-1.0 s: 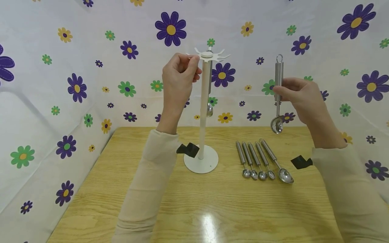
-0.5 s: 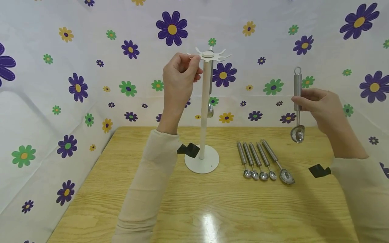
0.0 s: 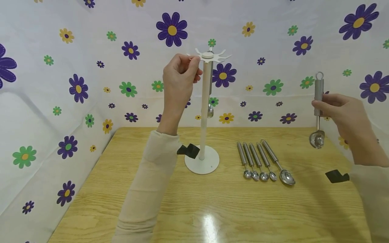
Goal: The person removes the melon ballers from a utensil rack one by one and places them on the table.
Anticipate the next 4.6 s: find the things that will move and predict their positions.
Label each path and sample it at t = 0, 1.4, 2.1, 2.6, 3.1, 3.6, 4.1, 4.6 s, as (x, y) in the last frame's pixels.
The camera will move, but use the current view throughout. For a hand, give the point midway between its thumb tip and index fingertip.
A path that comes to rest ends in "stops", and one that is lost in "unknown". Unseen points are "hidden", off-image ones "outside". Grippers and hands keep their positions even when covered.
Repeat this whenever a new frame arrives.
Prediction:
large steel melon baller: (318, 111) (301, 142) (295, 152) (293, 156) (292, 157) (291, 160) stops
right hand: (310, 101) (292, 130) (286, 142) (285, 145) (284, 147) (281, 151) (282, 152) (286, 144)

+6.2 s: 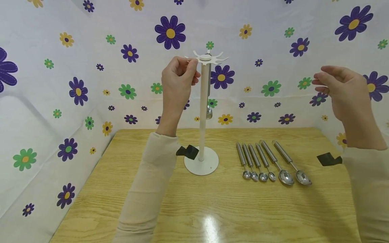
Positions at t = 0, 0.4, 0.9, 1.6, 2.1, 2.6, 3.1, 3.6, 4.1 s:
large steel melon baller: (209, 88) (209, 88) (209, 88) (209, 88) (209, 88) (209, 88) (209, 89) (213, 91) (217, 93)
left hand: (197, 65) (197, 65) (197, 65) (197, 64) (197, 64) (197, 65) (197, 65) (196, 64) (188, 60)
right hand: (316, 71) (310, 72) (287, 75) (251, 75) (228, 76) (214, 78) (208, 81) (208, 84) (212, 88)

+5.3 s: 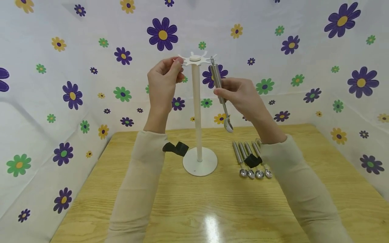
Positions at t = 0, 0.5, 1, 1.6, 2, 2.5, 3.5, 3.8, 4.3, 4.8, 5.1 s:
large steel melon baller: (221, 95) (241, 91) (272, 94) (303, 99) (320, 103) (329, 107) (310, 136) (306, 144) (304, 149) (302, 152) (300, 153)
right hand: (215, 91) (234, 85) (263, 85) (292, 87) (308, 90) (317, 95) (301, 125) (297, 133) (294, 139) (292, 143) (291, 144)

